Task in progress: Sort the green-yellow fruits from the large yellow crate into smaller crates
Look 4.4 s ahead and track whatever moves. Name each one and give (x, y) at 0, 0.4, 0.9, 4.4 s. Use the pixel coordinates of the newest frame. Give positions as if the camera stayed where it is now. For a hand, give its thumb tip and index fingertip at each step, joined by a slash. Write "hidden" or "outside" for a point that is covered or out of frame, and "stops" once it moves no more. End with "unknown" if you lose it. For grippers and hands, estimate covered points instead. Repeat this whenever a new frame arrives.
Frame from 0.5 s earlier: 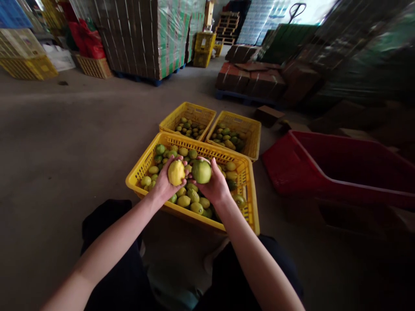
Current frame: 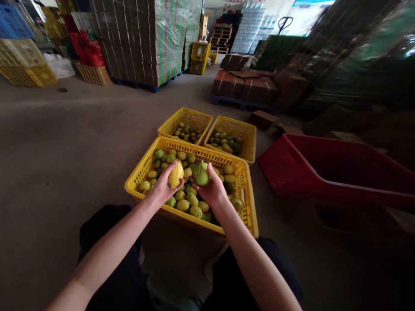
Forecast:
left hand: (175, 159)/(178, 165) (170, 161)/(174, 166) (169, 166)/(174, 170) (163, 192)/(164, 193)
right hand: (205, 159)/(199, 166) (206, 165)/(198, 168) (205, 167)/(199, 171) (223, 174)/(224, 172)

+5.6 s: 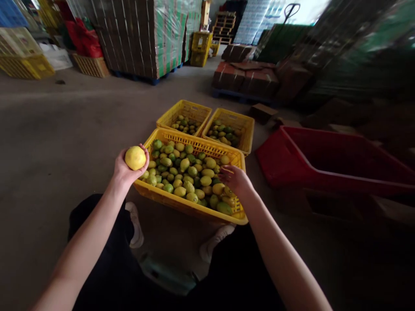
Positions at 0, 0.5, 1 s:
round yellow lemon: (135, 158) (109, 158) (103, 158)
left hand: (131, 149)/(137, 144) (100, 150)/(105, 143) (94, 150)/(98, 146)
right hand: (224, 167)/(226, 167) (187, 175)/(188, 170) (173, 160)/(179, 161)

